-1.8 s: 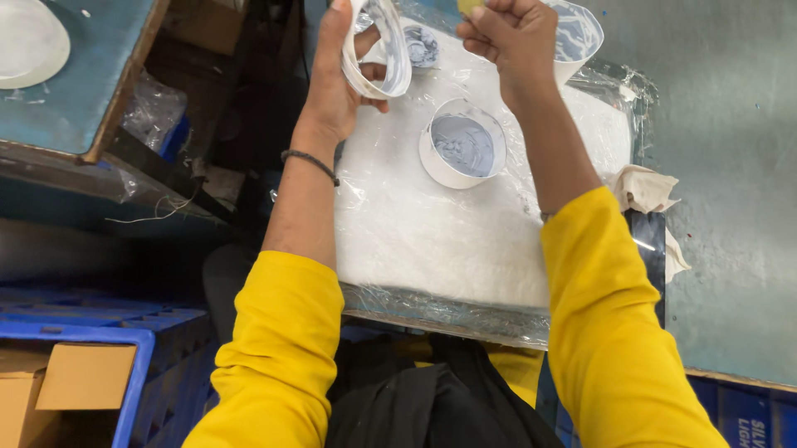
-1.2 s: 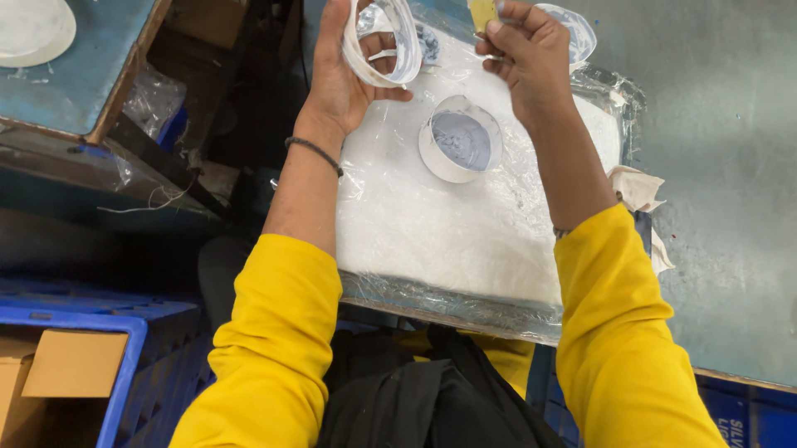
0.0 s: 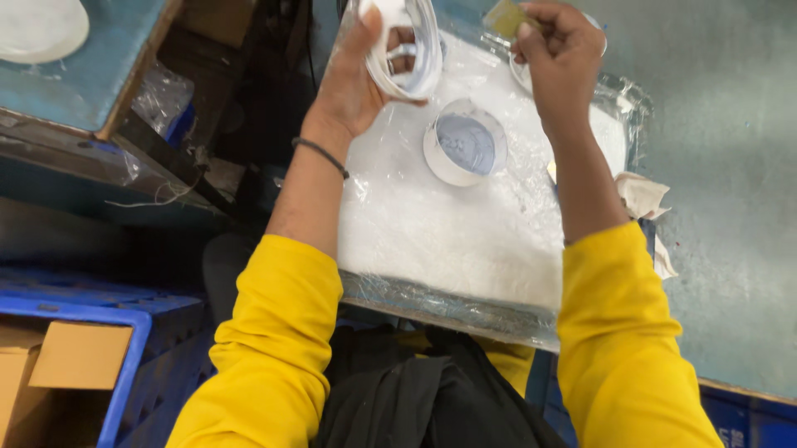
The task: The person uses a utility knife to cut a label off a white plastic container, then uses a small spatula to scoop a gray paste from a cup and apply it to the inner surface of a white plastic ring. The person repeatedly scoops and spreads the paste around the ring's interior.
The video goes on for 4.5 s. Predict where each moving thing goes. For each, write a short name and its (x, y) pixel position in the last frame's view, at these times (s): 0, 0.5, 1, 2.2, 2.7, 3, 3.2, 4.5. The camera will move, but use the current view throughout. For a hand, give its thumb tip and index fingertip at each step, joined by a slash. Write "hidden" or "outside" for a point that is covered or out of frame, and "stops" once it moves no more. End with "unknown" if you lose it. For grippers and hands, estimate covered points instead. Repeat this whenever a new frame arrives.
white plastic ring cut from a container: (402, 47) (425, 71) (423, 69) (423, 61) (421, 61) (417, 61) (423, 63) (381, 32)
small yellowish metal scraper blade: (504, 20) (458, 35) (446, 41) (445, 61) (444, 75) (438, 86) (437, 94) (473, 29)
left hand: (366, 33)/(412, 19) (408, 33)/(427, 15) (415, 36)/(429, 22) (421, 59)/(409, 9) (424, 71)/(409, 4) (424, 73)/(408, 2) (430, 81)/(411, 2) (354, 0)/outside
right hand: (521, 30)/(520, 16) (475, 39)/(475, 24) (461, 43)/(447, 33) (455, 55)/(449, 55) (457, 70)/(448, 64) (457, 84)/(441, 73) (451, 93)/(441, 79) (487, 42)/(486, 37)

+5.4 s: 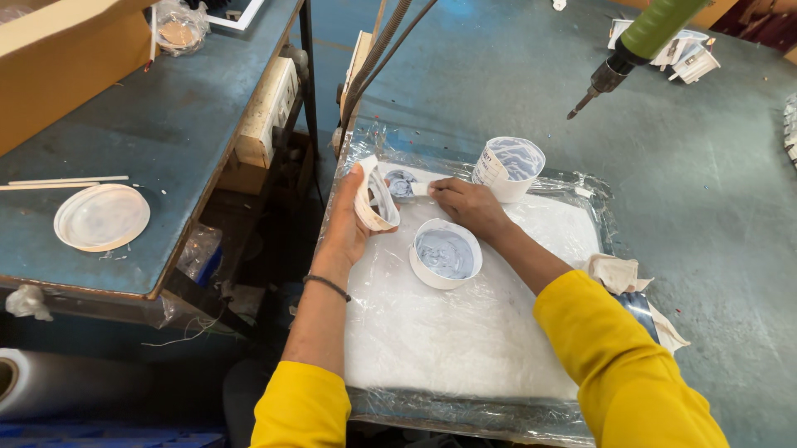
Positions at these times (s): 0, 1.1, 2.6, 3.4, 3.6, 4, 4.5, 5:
white plastic ring cut from a container: (376, 197) (388, 191) (515, 421) (515, 426) (511, 443) outside outside outside
small yellowish metal scraper blade: (420, 189) (472, 190) hidden (635, 421) (590, 404) (564, 427) (537, 422) (535, 418)
left hand: (353, 167)/(379, 170) (359, 175)/(373, 148) (495, 391)/(490, 376) (476, 414)/(503, 364) (471, 406)/(509, 379) (472, 401)/(522, 392) (479, 405)/(533, 395) (486, 416)/(527, 400)
right hand: (436, 200)/(433, 196) (487, 199)/(482, 192) outside (660, 430)/(665, 420) (620, 418)/(620, 398) (595, 426)/(592, 421) (581, 420)/(563, 424) (582, 421)/(556, 419)

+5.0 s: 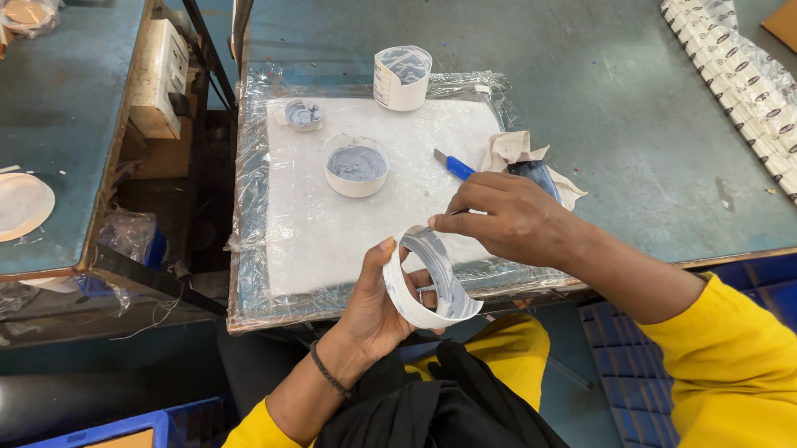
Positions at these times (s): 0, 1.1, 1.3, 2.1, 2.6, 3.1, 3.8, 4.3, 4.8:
small yellowish metal scraper blade: (423, 230) (442, 234) (451, 229) (443, 233) (447, 234) (441, 234) (443, 235) (445, 238) (445, 244)
left hand: (384, 239)/(430, 235) (387, 240)/(427, 234) (386, 239)/(425, 226) (390, 257)/(418, 220) (408, 264)/(419, 218) (413, 266)/(419, 215) (424, 294)/(414, 217) (428, 302)/(409, 217) (425, 306)/(402, 220)
right hand: (461, 223)/(435, 221) (471, 232)/(455, 227) (476, 225)/(458, 216) (477, 227)/(458, 219) (481, 231)/(457, 220) (480, 232)/(453, 227) (481, 231)/(453, 226) (477, 234)/(453, 231) (481, 236)/(452, 235)

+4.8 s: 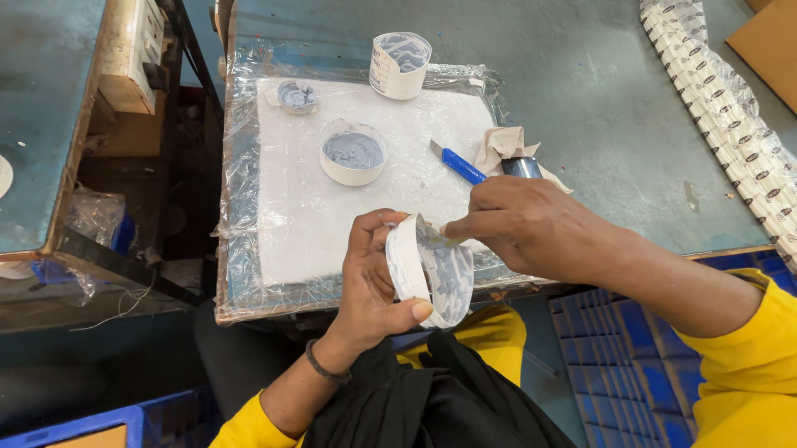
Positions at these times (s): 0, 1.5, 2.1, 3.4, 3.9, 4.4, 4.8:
white plastic ring cut from a container: (428, 270) (413, 280) (318, 185) (294, 180) stops
small yellowish metal scraper blade: (442, 240) (441, 257) (392, 132) hidden hidden hidden hidden
left hand: (425, 303)/(400, 214) (458, 329)/(390, 271) (354, 213)/(275, 170) (331, 202)/(263, 159) stops
right hand: (480, 233)/(450, 231) (467, 254)/(441, 251) (404, 135)/(399, 126) unknown

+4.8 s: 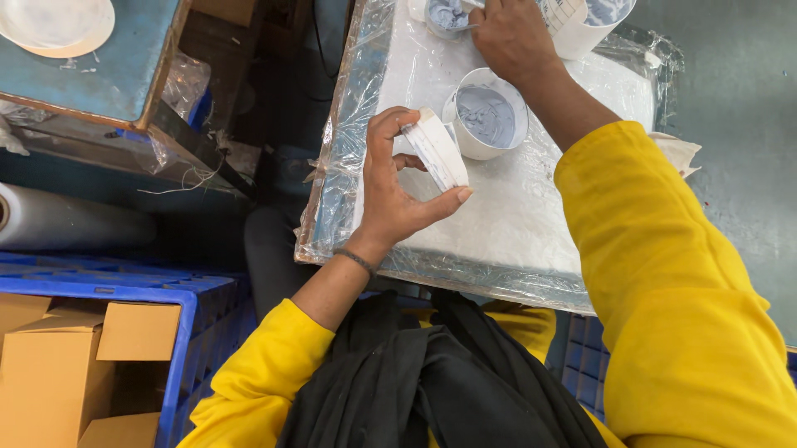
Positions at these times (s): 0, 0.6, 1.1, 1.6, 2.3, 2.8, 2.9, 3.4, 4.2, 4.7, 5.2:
white plastic ring cut from a container: (436, 152) (431, 138) (499, 246) (562, 322) (568, 326) (575, 327) (575, 325) (572, 319) (573, 328) (580, 342) (578, 332)
small yellowish metal scraper blade: hidden hidden (595, 212) (606, 271) (592, 280) (597, 281) (600, 279) (623, 276) (600, 289) (616, 276) (630, 280)
left hand: (466, 191)/(417, 112) (456, 175)/(407, 98) (485, 288)/(469, 164) (572, 378)/(541, 219) (578, 374)/(549, 223) (585, 381)/(556, 227) (586, 380)/(551, 226) (585, 377)/(546, 228) (574, 386)/(550, 266) (573, 401)/(565, 282) (575, 394)/(552, 259)
right hand: (487, 28)/(491, 23) (578, 4)/outside (614, 226)/(611, 208) (632, 285)/(642, 262) (621, 284)/(611, 272) (626, 285)/(609, 271) (629, 284)/(614, 270) (642, 288)/(656, 272) (618, 301)/(623, 282) (636, 289)/(646, 274) (652, 290)/(664, 276)

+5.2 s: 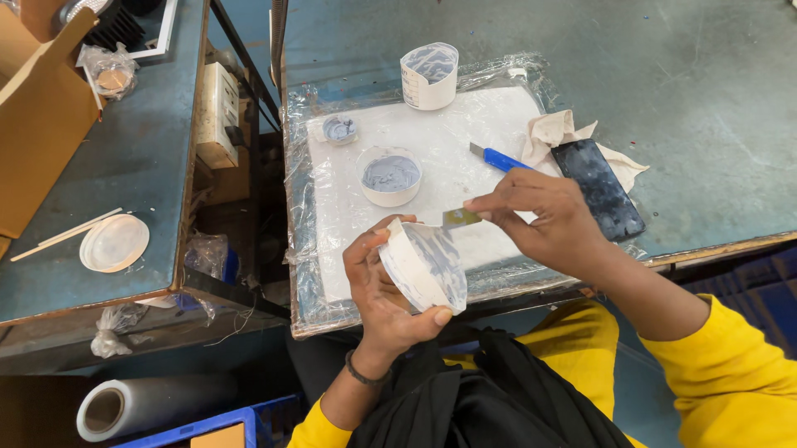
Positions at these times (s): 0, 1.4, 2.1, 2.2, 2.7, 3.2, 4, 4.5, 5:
small yellowish metal scraper blade: (461, 218) (463, 238) (448, 221) (447, 226) (461, 239) (450, 231) stops
left hand: (446, 309)/(379, 231) (430, 300)/(377, 222) (442, 303)/(390, 219) (438, 300)/(387, 219) (451, 309)/(384, 233) (447, 309)/(388, 228) (446, 308)/(388, 225) (441, 306)/(386, 221) (442, 301)/(387, 218)
right hand: (488, 217)/(471, 203) (490, 232)/(467, 223) (478, 220)/(457, 209) (477, 225)/(456, 215) (487, 239)/(466, 229) (482, 230)/(464, 222) (488, 232)/(460, 231) (486, 229)/(456, 227) (478, 233)/(457, 228)

